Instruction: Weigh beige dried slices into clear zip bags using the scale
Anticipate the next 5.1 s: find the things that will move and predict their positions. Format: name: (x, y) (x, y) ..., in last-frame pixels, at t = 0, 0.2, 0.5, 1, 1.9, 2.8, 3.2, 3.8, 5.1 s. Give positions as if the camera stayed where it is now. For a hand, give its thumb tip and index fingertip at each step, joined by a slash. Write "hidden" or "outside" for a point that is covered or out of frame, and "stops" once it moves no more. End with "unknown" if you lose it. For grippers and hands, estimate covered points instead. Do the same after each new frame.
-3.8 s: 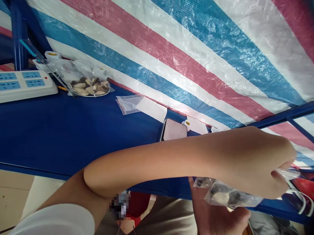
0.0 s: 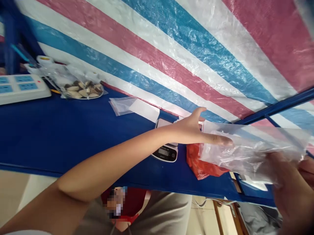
clear zip bag: (253, 150) (187, 140) (128, 143) (101, 138) (77, 120) (66, 119) (69, 119) (69, 118) (75, 122)
clear zip bag: (253, 153) (187, 143) (128, 145) (102, 140) (110, 134) (112, 136) (124, 137) (127, 135) (137, 122)
left hand: (229, 145)/(205, 108) (175, 136)/(170, 118) (113, 132)/(108, 126) (87, 132)/(84, 123) (61, 126)/(51, 128) (47, 119)/(40, 122) (47, 121)/(42, 123) (48, 120)/(42, 123) (64, 121)/(54, 116)

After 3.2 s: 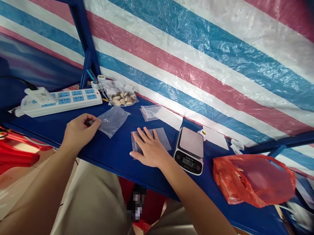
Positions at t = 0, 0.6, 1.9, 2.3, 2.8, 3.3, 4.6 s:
clear zip bag: (113, 121) (113, 120) (119, 123) (142, 149) (140, 147) (139, 149) (138, 150)
clear zip bag: (152, 141) (153, 139) (163, 128) stops
left hand: (100, 121)/(97, 122) (101, 121)/(97, 122) (115, 122)/(109, 118) (139, 140)/(136, 132) (137, 156)/(141, 140) (134, 158)/(136, 139) (128, 161)/(133, 141)
right hand: (128, 153)/(132, 133) (136, 150)/(136, 138) (164, 139)/(164, 133) (174, 159)/(175, 143) (130, 154)/(139, 136) (139, 152)/(147, 136) (139, 152)/(146, 136)

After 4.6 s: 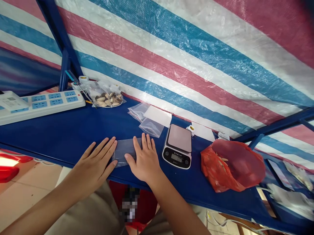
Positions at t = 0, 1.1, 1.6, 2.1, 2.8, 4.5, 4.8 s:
clear zip bag: (127, 151) (131, 154) (149, 121) (148, 114) (141, 111) stops
clear zip bag: (106, 97) (106, 97) (106, 97) (106, 97) (106, 96) (239, 197) (233, 181)
clear zip bag: (99, 93) (99, 93) (99, 93) (99, 93) (100, 92) (243, 197) (240, 181)
left hand: (115, 163)/(119, 142) (118, 148)/(107, 155) (138, 114)/(133, 118) (141, 109)/(135, 112) (97, 90)/(85, 81) (219, 208)/(211, 198) (234, 181)/(222, 180)
right hand: (125, 153)/(134, 136) (194, 183)/(188, 178) (193, 183)/(187, 178) stops

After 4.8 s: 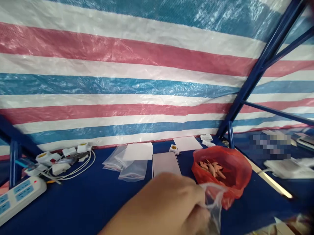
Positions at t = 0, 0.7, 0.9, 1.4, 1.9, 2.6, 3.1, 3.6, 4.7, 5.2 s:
clear zip bag: (211, 209) (234, 210) (224, 218) (228, 183) (238, 187) (271, 192) (241, 178) (213, 167) (214, 171) (214, 173)
clear zip bag: (211, 209) (234, 210) (224, 218) (228, 183) (238, 187) (278, 195) (252, 180) (215, 167) (215, 171) (215, 173)
left hand: (206, 213)/(196, 218) (225, 221)/(219, 220) (220, 207)/(218, 213) (223, 208)/(218, 217) unknown

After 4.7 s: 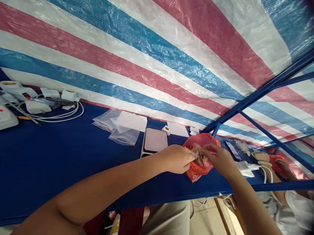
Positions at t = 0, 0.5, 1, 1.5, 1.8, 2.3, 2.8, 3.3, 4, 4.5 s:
clear zip bag: (198, 154) (198, 155) (201, 154) (200, 157) (200, 153) (205, 147) (203, 147) (203, 145) (207, 146) (207, 145)
clear zip bag: (199, 154) (199, 155) (202, 154) (201, 157) (201, 153) (206, 147) (204, 147) (204, 145) (208, 146) (209, 145)
left hand: (189, 164)/(189, 164) (189, 164)/(189, 162) (188, 163)/(189, 163) (188, 163)/(188, 162) (190, 163)/(192, 163) (192, 159)/(197, 158) (191, 158)/(195, 158) (191, 157)/(193, 158) stops
right hand: (202, 149)/(202, 151) (200, 150)/(198, 150) (209, 147)/(208, 149) (203, 162)/(200, 160) (210, 150)/(208, 150) (213, 141)/(213, 142) (210, 141)/(205, 140) (211, 138)/(206, 137) (218, 137)/(215, 137) (219, 137)/(215, 136)

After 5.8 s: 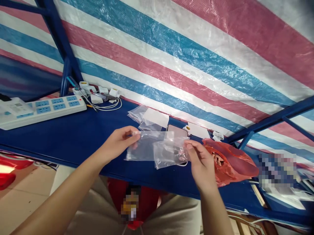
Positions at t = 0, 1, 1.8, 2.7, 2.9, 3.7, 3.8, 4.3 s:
clear zip bag: (146, 146) (121, 145) (120, 145) (127, 146) (132, 140) (143, 116) stops
clear zip bag: (171, 152) (186, 179) (185, 182) (185, 182) (185, 182) (183, 182) (181, 183) (136, 159)
left hand: (142, 134)/(139, 136) (145, 149)/(144, 134) (145, 156)/(149, 142) (120, 140)/(115, 133) (126, 135)/(125, 126) (155, 118)/(151, 117) (161, 136)/(156, 139) (120, 147)/(118, 135)
right hand: (188, 145)/(184, 143) (201, 171)/(201, 171) (201, 173)/(200, 171) (202, 172)/(200, 172) (201, 172)/(200, 171) (200, 173)/(198, 171) (199, 175)/(197, 173) (149, 149)/(148, 146)

